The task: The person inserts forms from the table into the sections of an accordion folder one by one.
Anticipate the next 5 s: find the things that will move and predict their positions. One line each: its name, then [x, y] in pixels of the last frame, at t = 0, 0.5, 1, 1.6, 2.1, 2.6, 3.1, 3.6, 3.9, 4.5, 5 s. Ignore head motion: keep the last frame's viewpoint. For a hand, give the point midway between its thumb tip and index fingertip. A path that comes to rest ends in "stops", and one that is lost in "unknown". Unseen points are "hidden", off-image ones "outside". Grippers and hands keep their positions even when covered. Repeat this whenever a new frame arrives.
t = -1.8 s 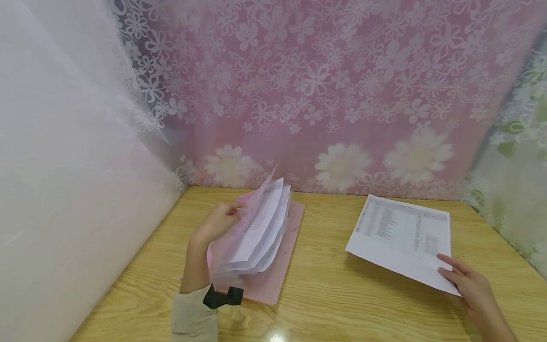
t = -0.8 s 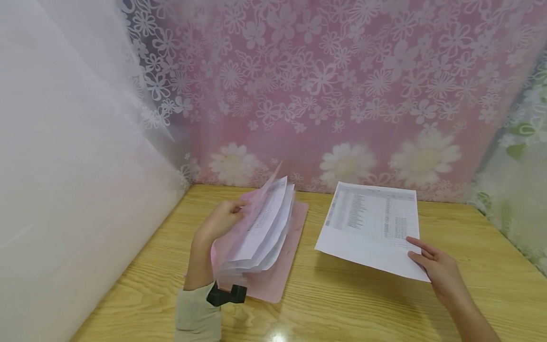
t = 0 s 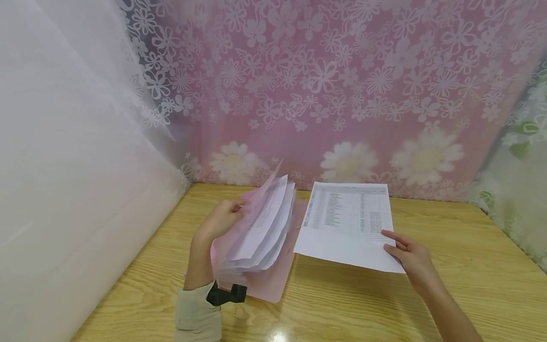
white printed form: [350, 223] [336, 225] [335, 224] [332, 227] [348, 219] [353, 213] [350, 209] [347, 206] [350, 207] [344, 209] [334, 212]
right hand: [386, 236] [375, 236] [373, 234] [371, 234] [384, 229] [384, 225] [384, 221] [379, 220] [382, 220] [377, 225] [370, 227]

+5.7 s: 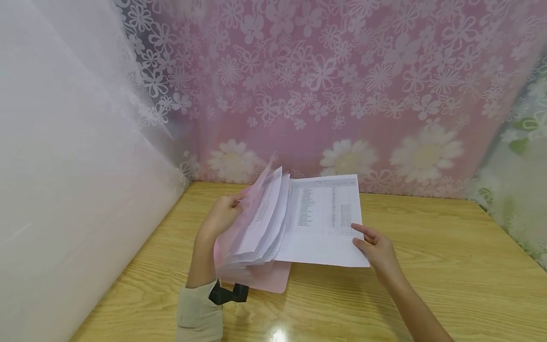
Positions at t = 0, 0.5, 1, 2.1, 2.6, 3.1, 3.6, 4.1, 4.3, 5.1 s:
white printed form: [320, 219] [316, 223] [314, 227] [296, 230] [289, 233] [288, 239] [287, 240] stops
right hand: [358, 231] [356, 232] [357, 233] [330, 233] [312, 233] [299, 232] [304, 227] stops

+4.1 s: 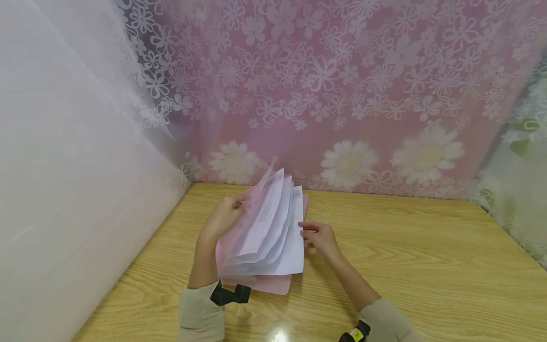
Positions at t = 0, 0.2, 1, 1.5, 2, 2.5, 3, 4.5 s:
pink accordion folder: [259, 233] [259, 233] [262, 236] [264, 237] [271, 238] [271, 234] [268, 235] hidden
left hand: [252, 201] [252, 202] [255, 202] [258, 204] [270, 206] [292, 217] [311, 236] unknown
right hand: [305, 228] [301, 230] [301, 228] [302, 228] [316, 234] stops

